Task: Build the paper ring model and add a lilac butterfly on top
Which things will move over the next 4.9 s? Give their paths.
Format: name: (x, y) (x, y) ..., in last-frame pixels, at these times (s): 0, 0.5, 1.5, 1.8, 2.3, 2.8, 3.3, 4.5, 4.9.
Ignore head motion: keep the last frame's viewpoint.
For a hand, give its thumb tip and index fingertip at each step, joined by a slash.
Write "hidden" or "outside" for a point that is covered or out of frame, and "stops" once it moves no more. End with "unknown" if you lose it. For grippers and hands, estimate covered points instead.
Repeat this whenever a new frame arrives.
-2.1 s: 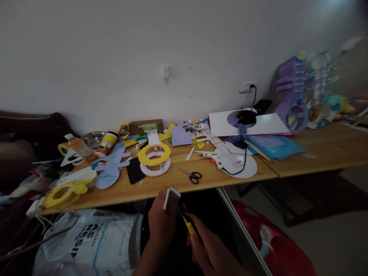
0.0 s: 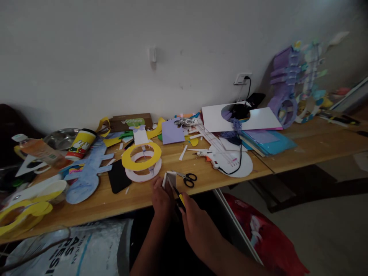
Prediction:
yellow utility knife: (178, 196) (178, 200) (180, 177) (176, 172) (176, 171) (169, 188) (171, 190) (173, 193) (172, 200)
long white paper strip: (168, 179) (168, 181) (168, 182) (166, 180) (164, 179) (158, 178) (161, 180) (164, 178) (164, 186)
left hand: (166, 182)/(165, 178) (166, 182)/(163, 179) (167, 183)/(165, 175) (167, 183)/(163, 175) (166, 183)/(164, 181) (164, 185)/(161, 186) (165, 185)/(163, 186) (166, 187)/(164, 184) (162, 191)/(162, 191)
right hand: (184, 210)/(179, 195) (186, 214)/(181, 199) (176, 188)/(178, 176) (172, 181)/(174, 175) (169, 180)/(172, 175) (176, 202)/(171, 187) (178, 206)/(172, 189) (180, 208)/(174, 193) (179, 214)/(173, 197)

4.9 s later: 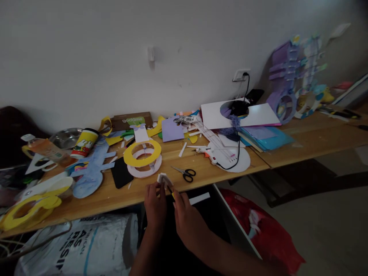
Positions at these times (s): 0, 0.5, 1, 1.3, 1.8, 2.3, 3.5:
yellow utility knife: (172, 193) (171, 194) (172, 190) (172, 188) (175, 193) (191, 167) (166, 143)
long white paper strip: (163, 180) (165, 181) (167, 179) (167, 179) (167, 178) (153, 182) (133, 178)
white paper strip: (200, 199) (200, 199) (200, 199) (200, 199) (200, 199) (200, 199) (173, 179)
left hand: (162, 185)/(162, 185) (160, 177)/(160, 171) (162, 172)/(161, 170) (163, 170)/(163, 168) (162, 171)/(162, 168) (151, 203)/(156, 196) (136, 194)/(138, 178)
right hand: (177, 205)/(172, 190) (177, 205)/(172, 190) (181, 205)/(174, 188) (182, 205)/(174, 186) (185, 210)/(178, 194) (196, 177)/(194, 166) (187, 194)/(179, 191)

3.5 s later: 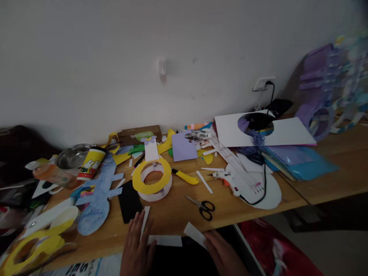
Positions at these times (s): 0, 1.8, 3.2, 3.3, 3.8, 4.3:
yellow and white paper ring model: (152, 177) (204, 217) (216, 231) (217, 231) (214, 233) (213, 230)
white hot glue gun: (227, 180) (255, 169) (205, 173) (205, 173) (207, 174) (203, 173)
long white paper strip: (145, 220) (143, 228) stops
white paper strip: (196, 235) hidden (163, 193) stops
left hand: (148, 239)/(151, 221) (180, 204)/(182, 187) (190, 215)/(191, 201) (191, 216)/(192, 202) (187, 219)/(186, 207) (187, 221)/(185, 208)
right hand: (210, 245)/(198, 237) (256, 162)/(249, 171) (204, 176)/(208, 180) (203, 176)/(208, 181) (204, 178)/(213, 186) (200, 177)/(203, 179)

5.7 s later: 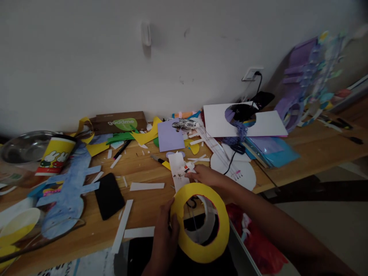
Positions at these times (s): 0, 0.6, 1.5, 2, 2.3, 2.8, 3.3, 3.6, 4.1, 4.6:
white hot glue gun: (188, 168) (200, 168) (220, 172) (223, 169) stops
white paper strip: (147, 186) (147, 186) (155, 172) (175, 158) (174, 165) (175, 165) (174, 165) (178, 166) stops
white paper strip: (139, 232) (139, 232) (139, 232) (139, 232) (139, 232) (139, 232) (139, 232) (139, 232) (145, 225) (181, 173)
left hand: (174, 214)/(174, 200) (173, 214)/(173, 201) (145, 182)/(148, 173) (168, 163)/(166, 159) (163, 166)/(163, 169) (163, 166)/(163, 168) (164, 166)/(164, 168) (152, 187)/(149, 178) (135, 230)/(135, 221) (174, 174)/(172, 170)
right hand: (185, 175)/(193, 180) (199, 173)/(208, 178) (223, 174)/(228, 179) (185, 154)/(186, 157) (184, 159)/(186, 161) (184, 160)/(186, 161) (184, 161)/(187, 162) (204, 155)/(202, 154) (226, 180)/(223, 179) (191, 166)/(192, 164)

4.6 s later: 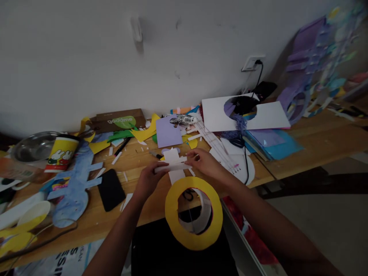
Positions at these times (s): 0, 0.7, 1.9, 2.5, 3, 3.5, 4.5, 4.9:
yellow and white paper ring model: (193, 209) (193, 209) (193, 209) (193, 209) (190, 211) (178, 213) (183, 268) (184, 269)
white paper strip: (174, 160) (174, 160) (174, 160) (174, 160) (174, 160) (153, 140) (166, 196) (167, 190)
white paper strip: (172, 167) (171, 168) (174, 169) (174, 169) (174, 169) (160, 151) (168, 204) (170, 199)
left hand: (169, 169)/(168, 164) (168, 169)/(165, 168) (164, 171)/(163, 171) (158, 171)/(157, 172) (171, 209)/(164, 194) unknown
right hand: (186, 160)/(187, 158) (186, 166)/(189, 168) (186, 165)/(190, 165) (199, 160)/(200, 163) (210, 204)/(208, 199) outside/(145, 263) (215, 241)/(212, 215) (194, 204)/(194, 194)

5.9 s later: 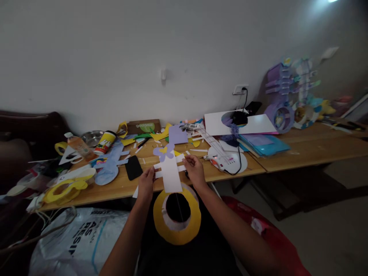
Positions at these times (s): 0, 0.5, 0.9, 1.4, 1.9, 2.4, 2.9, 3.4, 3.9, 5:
left hand: (155, 167)/(157, 168) (155, 167)/(156, 168) (161, 176)/(159, 171) (166, 180)/(162, 172) (166, 179)/(162, 172) (165, 177)/(162, 171) (165, 170)/(161, 163) (165, 170)/(159, 160) (166, 174)/(159, 161) (168, 179)/(161, 168)
right hand: (184, 159)/(186, 158) (185, 161)/(188, 159) (185, 171)/(189, 163) (187, 171)/(190, 160) (187, 171)/(188, 158) (189, 167)/(189, 162) (183, 165)/(185, 160) (181, 164)/(184, 157) (180, 171)/(182, 162) (180, 174)/(182, 163)

